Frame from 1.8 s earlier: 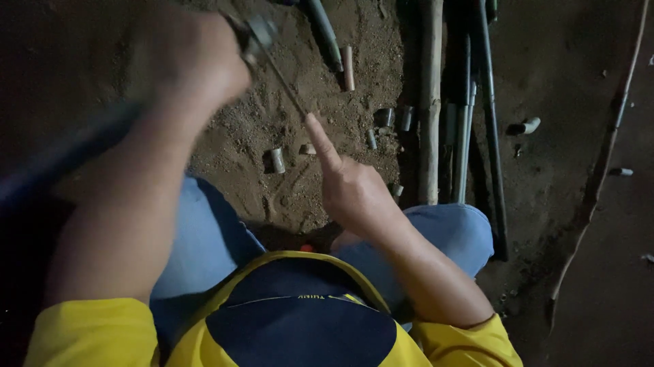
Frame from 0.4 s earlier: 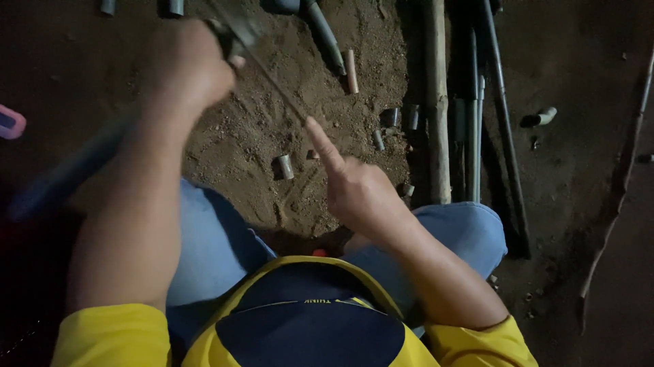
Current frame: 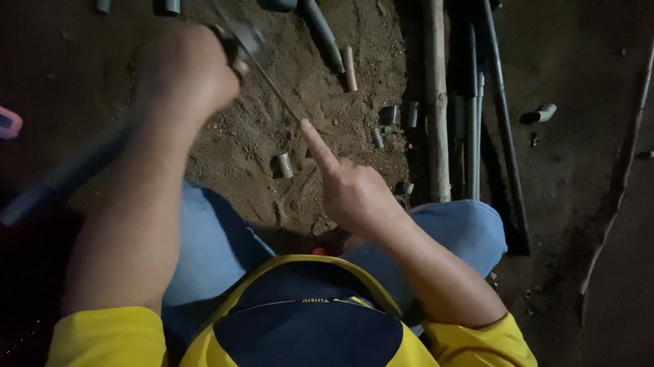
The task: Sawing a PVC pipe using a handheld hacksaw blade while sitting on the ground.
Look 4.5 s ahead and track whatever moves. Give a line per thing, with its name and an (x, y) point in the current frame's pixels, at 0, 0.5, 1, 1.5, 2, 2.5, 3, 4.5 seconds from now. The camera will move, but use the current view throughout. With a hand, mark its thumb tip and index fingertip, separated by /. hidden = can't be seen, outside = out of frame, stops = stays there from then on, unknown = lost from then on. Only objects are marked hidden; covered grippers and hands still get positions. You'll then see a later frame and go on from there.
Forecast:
grey PVC pipe with socket end: (118, 138) (124, 135) (148, 141) (130, 133) (142, 136) (118, 121) (125, 117) (165, 138)
handheld hacksaw blade: (268, 79) (278, 79) (280, 80) (267, 70) (276, 79) (273, 84) (275, 84) (286, 68)
left hand: (223, 73)/(203, 56) (233, 72)/(230, 61) (257, 91)/(244, 84) (223, 69)/(214, 59) (254, 94)/(241, 89) (235, 68)/(213, 65) (230, 72)/(213, 66) (256, 89)/(253, 105)
right hand: (332, 171)/(315, 121) (334, 161)/(324, 114) (327, 176)/(317, 118) (328, 176)/(312, 119) (325, 179)/(310, 112) (329, 178)/(307, 119) (326, 173)/(300, 111) (336, 176)/(321, 111)

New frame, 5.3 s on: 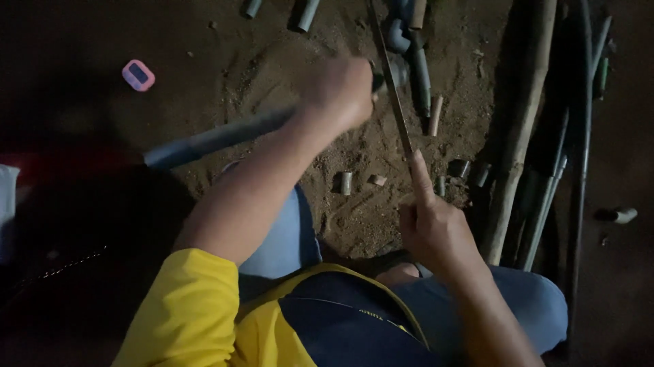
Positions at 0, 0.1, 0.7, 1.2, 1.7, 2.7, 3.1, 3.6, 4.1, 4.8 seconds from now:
grey PVC pipe with socket end: (271, 121) (277, 128) (270, 134) (258, 118) (266, 128) (245, 125) (244, 120) (257, 123) (257, 128) (265, 131)
handheld hacksaw blade: (394, 97) (401, 95) (394, 98) (387, 99) (393, 98) (382, 103) (380, 101) (389, 107) (386, 107) (390, 95)
left hand: (355, 97)/(347, 91) (365, 111)/(362, 107) (351, 114)/(350, 121) (342, 87)/(335, 79) (353, 112)/(345, 99) (344, 87)/(334, 77) (347, 84)/(324, 70) (356, 98)/(344, 84) (346, 105)/(340, 97) (359, 112)/(346, 103)

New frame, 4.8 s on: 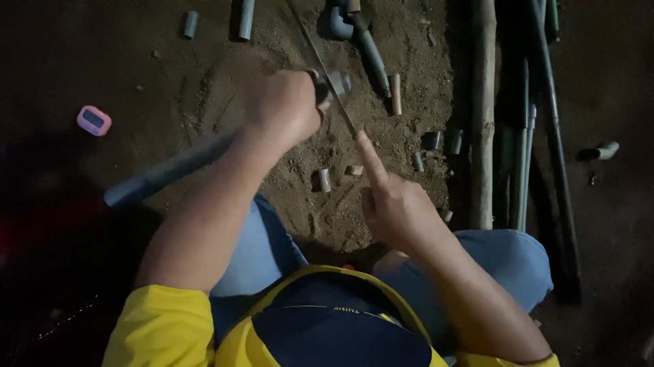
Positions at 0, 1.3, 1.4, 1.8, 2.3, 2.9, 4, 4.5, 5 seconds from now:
grey PVC pipe with socket end: (222, 144) (204, 143) (206, 141) (213, 137) (213, 136) (227, 144) (196, 135) (202, 159) (199, 148)
handheld hacksaw blade: (331, 84) (359, 80) (361, 79) (339, 96) (329, 87) (340, 88) (323, 91) (332, 82) (332, 95)
left hand: (312, 105)/(297, 99) (302, 84)/(290, 79) (307, 86)/(291, 77) (311, 84)/(292, 75) (307, 89)/(296, 79) (306, 102)/(300, 98) (300, 89)/(279, 79) (314, 101)/(297, 89) (312, 101)/(286, 103)
right hand: (370, 193)/(370, 134) (384, 182)/(392, 124) (376, 186)/(393, 123) (370, 189)/(361, 143) (382, 198)/(373, 128) (373, 185)/(371, 128) (356, 207)/(352, 136) (363, 195)/(360, 122) (360, 204)/(358, 139)

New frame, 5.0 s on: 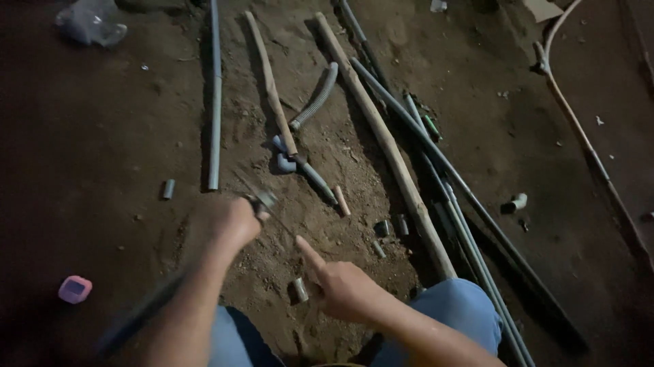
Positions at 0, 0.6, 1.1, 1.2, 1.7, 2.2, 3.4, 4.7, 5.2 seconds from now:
grey PVC pipe with socket end: (176, 282) (184, 274) (204, 273) (194, 271) (200, 274) (177, 262) (175, 260) (173, 284) (184, 273)
left hand: (264, 217)/(245, 224) (263, 213)/(250, 218) (282, 224)/(271, 225) (258, 221)/(255, 219) (279, 224)/(270, 225) (252, 220)/(231, 232) (244, 220)/(226, 232) (260, 221)/(243, 223) (255, 216)/(249, 213)
right hand: (318, 291)/(302, 237) (323, 289)/(307, 236) (326, 284)/(311, 227) (326, 292)/(308, 234) (329, 286)/(308, 229) (314, 293)/(289, 238) (311, 287)/(290, 239) (318, 294)/(300, 237) (322, 290)/(305, 233)

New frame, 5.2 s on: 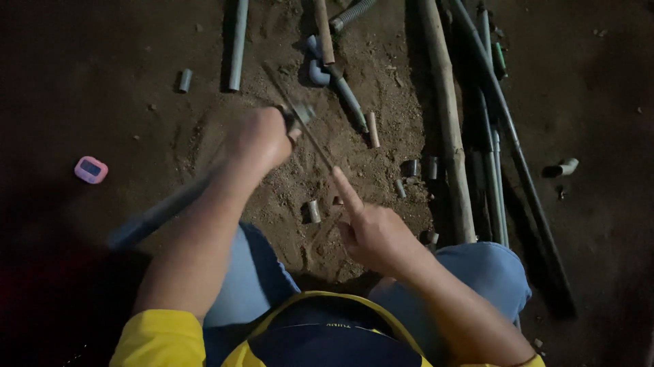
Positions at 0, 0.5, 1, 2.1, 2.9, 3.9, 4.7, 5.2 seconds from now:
grey PVC pipe with socket end: (202, 183) (215, 194) (208, 188) (237, 180) (210, 184) (266, 89) (302, 125) (278, 102)
handheld hacksaw blade: (307, 129) (310, 127) (316, 138) (326, 126) (312, 134) (348, 106) (345, 183) (345, 183)
left hand: (285, 136)/(278, 132) (302, 147)/(293, 143) (285, 133)/(278, 129) (315, 141)/(304, 138) (291, 122)/(276, 119) (304, 117)/(307, 112) (317, 159)/(313, 152) (320, 154)/(315, 152)
right hand: (346, 229)/(340, 166) (350, 225)/(343, 161) (358, 228)/(347, 168) (364, 222)/(361, 159) (359, 226)/(353, 166) (391, 180)/(392, 129) (152, 303)/(199, 286) (364, 75)/(291, 80)

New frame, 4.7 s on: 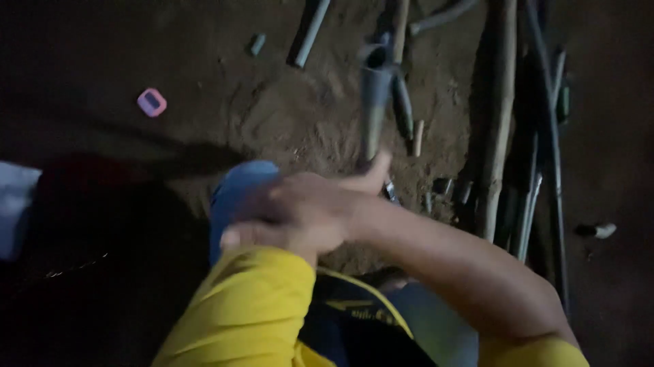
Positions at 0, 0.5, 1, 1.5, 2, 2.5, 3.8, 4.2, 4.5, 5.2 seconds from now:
grey PVC pipe with socket end: (374, 107) (353, 75) (268, 128) (275, 135) (279, 141) (295, 139) (265, 129) (261, 137) (263, 130) (272, 134)
handheld hacksaw blade: (390, 191) (390, 191) (390, 191) (403, 153) (393, 158) (394, 171) (558, 138) (484, 137) (448, 129) (461, 123)
left hand: (374, 146)/(373, 137) (372, 143)/(367, 138) (352, 139)/(348, 127) (357, 143)/(352, 127) (357, 145)/(355, 138) (375, 145)/(370, 139) (363, 115)/(350, 104) (367, 117)/(352, 101) (362, 110)/(349, 101) (364, 117)/(355, 107)
right hand: (233, 223)/(255, 223) (515, 77)/(444, 51) (426, 160)/(423, 167) (396, 196)/(402, 196) (391, 202)/(395, 206) (389, 184)/(390, 189) (436, 206)/(451, 159) (423, 207)/(426, 159) (408, 216)/(409, 165) (410, 214)/(410, 158)

